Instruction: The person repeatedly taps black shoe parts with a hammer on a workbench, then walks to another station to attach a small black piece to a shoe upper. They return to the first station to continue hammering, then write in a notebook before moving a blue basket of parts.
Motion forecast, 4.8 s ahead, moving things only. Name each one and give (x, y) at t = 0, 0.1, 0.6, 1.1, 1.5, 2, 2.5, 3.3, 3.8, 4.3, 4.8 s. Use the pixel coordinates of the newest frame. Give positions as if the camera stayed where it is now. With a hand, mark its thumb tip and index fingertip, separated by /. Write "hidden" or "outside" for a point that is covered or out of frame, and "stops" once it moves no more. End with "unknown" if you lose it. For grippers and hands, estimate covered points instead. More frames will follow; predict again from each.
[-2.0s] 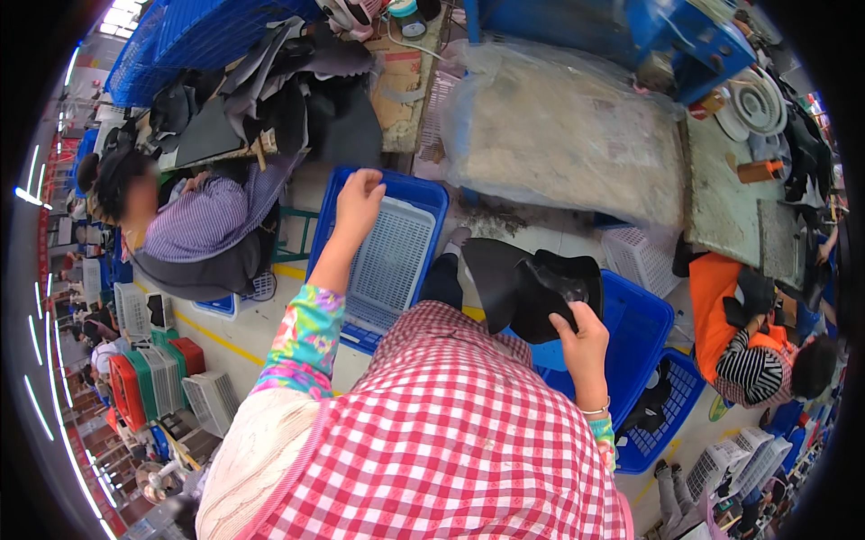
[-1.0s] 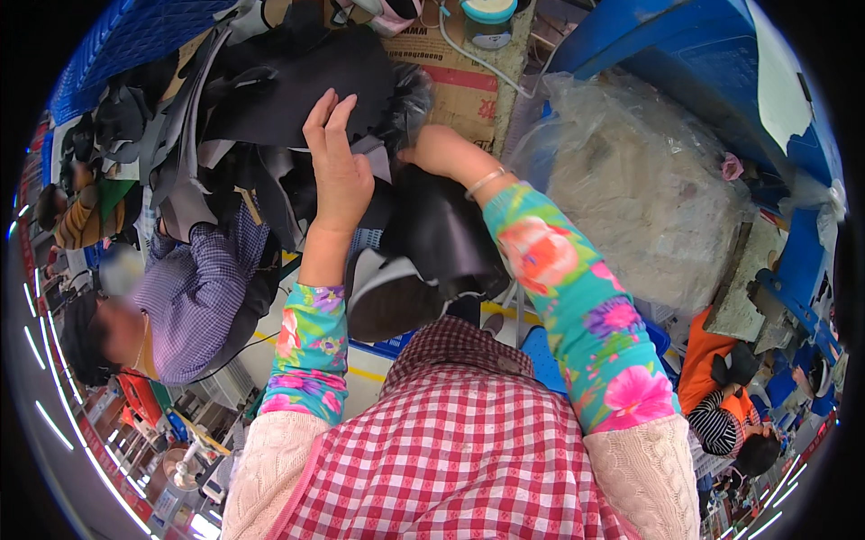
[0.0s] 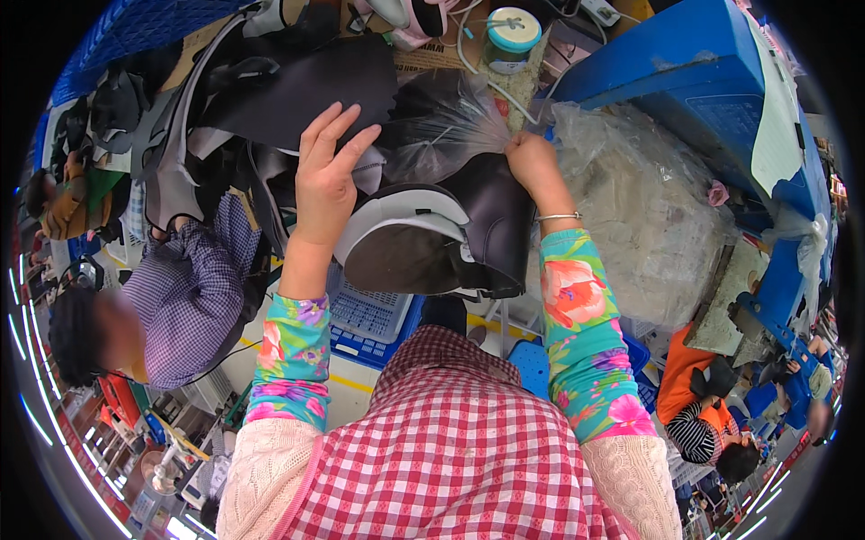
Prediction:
black leather shoe upper: (446, 232) (452, 242) (453, 293) (476, 309) (446, 296) (452, 278) (477, 289) (530, 375) (511, 438) (508, 456) (522, 473)
small black patch: hidden hidden hidden hidden hidden hidden hidden (484, 218) (550, 385) (551, 413) (574, 441)
clear plastic bag of black pieces: (446, 124) (442, 135) (453, 131) (453, 130) (467, 127) (470, 125) (449, 119) (453, 135) stops
left hand: (344, 155)/(375, 129) (352, 157)/(382, 130) (404, 196)/(415, 184) (421, 177)/(425, 165) (437, 120)/(446, 119) (439, 126)/(454, 120) (422, 149)/(423, 135) (463, 238)/(473, 210) (529, 401)/(541, 377) (541, 413)/(534, 409) (533, 461)/(539, 447)
right hand: (505, 141)/(509, 145) (493, 155)/(504, 155) (423, 200)/(445, 173) (474, 221)/(471, 215) (428, 188)/(411, 162) (452, 180)/(456, 177) (481, 208)/(495, 198) (573, 314)/(573, 304) (562, 394)/(565, 376) (563, 421)/(568, 408) (582, 451)/(585, 438)

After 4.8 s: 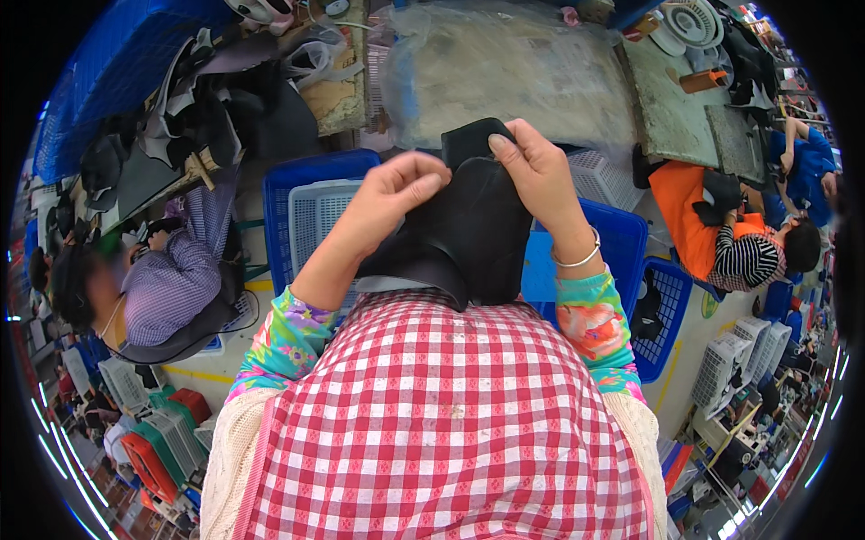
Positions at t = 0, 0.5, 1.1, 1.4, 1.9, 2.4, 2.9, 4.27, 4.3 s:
black leather shoe upper: (462, 236) (514, 255) (513, 287) (506, 298) (490, 295) (501, 204) (497, 119) (409, 156) (410, 159)
small black patch: (476, 139) (462, 175) (542, 275) (585, 283) (510, 248) (526, 261) (542, 253) (590, 115) (591, 107)
left hand: (441, 181)/(447, 173) (445, 198)/(458, 173) (523, 271)/(525, 261) (491, 286)/(497, 268) (482, 282)/(480, 279) (489, 179)/(485, 181) (481, 95)/(479, 95) (378, 162)/(378, 157) (376, 166)/(377, 161)
right hand: (492, 141)/(493, 139) (518, 339)/(531, 321) (566, 287)/(567, 270) (592, 288)/(592, 280) (509, 253)/(506, 251) (524, 262)/(521, 263) (544, 252)/(541, 256) (595, 124)/(591, 116) (595, 113)/(591, 105)

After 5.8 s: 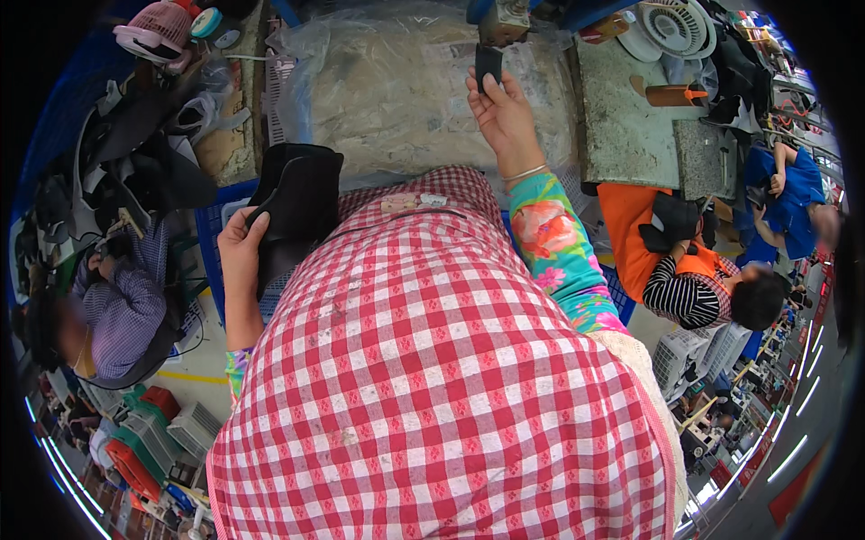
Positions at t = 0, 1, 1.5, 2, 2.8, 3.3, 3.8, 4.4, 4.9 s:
black leather shoe upper: (297, 200) (295, 204) (301, 179) (334, 178) (338, 166) (331, 170) (332, 171) (343, 161) (344, 160)
small black patch: (488, 66) (493, 74) (383, 120) (352, 133) (352, 127) (457, 127) (569, 192) (564, 184) (587, 186)
left hand: (265, 214)/(267, 209) (265, 218)/(266, 214) (298, 167)/(313, 160) (333, 162)/(334, 159) (329, 160)/(332, 157) (300, 176)/(304, 168) (297, 174)/(303, 165) (310, 162)/(315, 155) (312, 161)/(316, 154)
right hand: (487, 78)/(486, 67) (491, 86)/(493, 80) (379, 132)/(383, 133) (351, 152)/(365, 156) (377, 134)/(379, 129) (477, 144)/(481, 133) (574, 192)/(578, 191) (572, 185)/(574, 185) (596, 188)/(591, 191)

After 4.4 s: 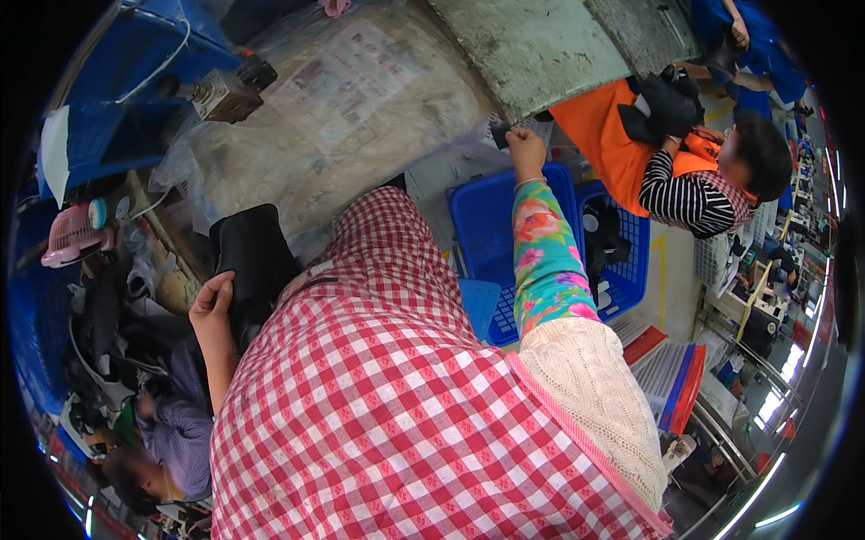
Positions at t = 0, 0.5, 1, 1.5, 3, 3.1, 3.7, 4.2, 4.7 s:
black leather shoe upper: (253, 263) (254, 261) (253, 264) (252, 269) (238, 286) stops
small black patch: (500, 135) (525, 125) (444, 131) (385, 112) (275, 108) (276, 107) (284, 105) (323, 81) (282, 93)
left hand: (227, 283)/(229, 274) (229, 280)/(230, 271) (228, 284)/(231, 275) (230, 286)/(232, 277) (224, 304)/(224, 295) stops
right hand: (507, 132)/(511, 130) (535, 122)/(532, 127) (470, 137)/(471, 133) (394, 121)/(399, 121) (293, 116)/(290, 118) (293, 114)/(291, 117) (300, 112)/(297, 114) (330, 93)/(327, 92) (301, 100)/(298, 102)

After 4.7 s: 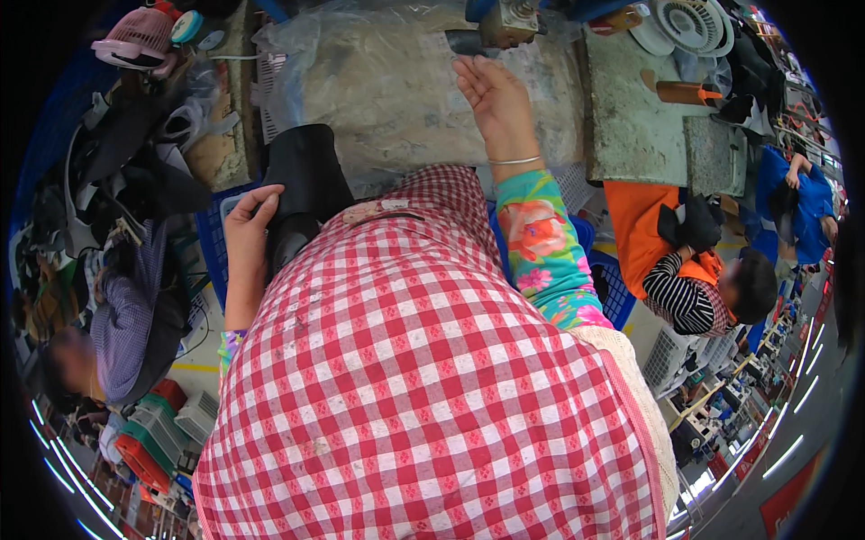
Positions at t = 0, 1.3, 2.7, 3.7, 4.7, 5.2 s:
black leather shoe upper: (305, 185) (297, 162) (413, 158) (333, 211) (228, 351) (244, 348)
small black patch: (470, 43) (472, 105) (500, 139) (431, 158) (220, 342) (221, 320)
left hand: (276, 197)/(280, 187) (257, 166)/(252, 147) (391, 158)/(391, 152) (293, 221)/(284, 197) (184, 298)/(211, 291) (188, 285)/(209, 274)
right hand: (483, 60)/(476, 59) (480, 119)/(478, 120) (512, 150)/(504, 142) (451, 166)/(442, 143) (207, 318)/(180, 308) (196, 299)/(174, 282)

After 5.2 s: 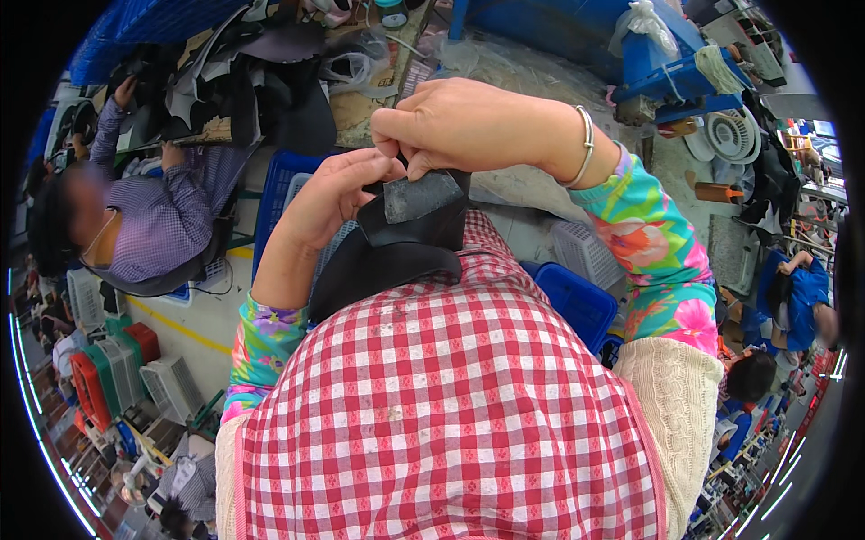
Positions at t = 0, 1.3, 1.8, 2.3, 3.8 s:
black leather shoe upper: (392, 250) (394, 223) (383, 217) (378, 214) (368, 212)
small black patch: (420, 197) (363, 118) (363, 138) stops
left hand: (380, 162)/(399, 168) (339, 139)/(345, 133) (340, 174)/(345, 164) (339, 184)/(344, 172) (336, 188)/(344, 178)
right hand: (407, 168)/(396, 142) (416, 164)/(414, 140) (404, 169)/(412, 142) (403, 166)/(410, 139) (388, 166)/(386, 142)

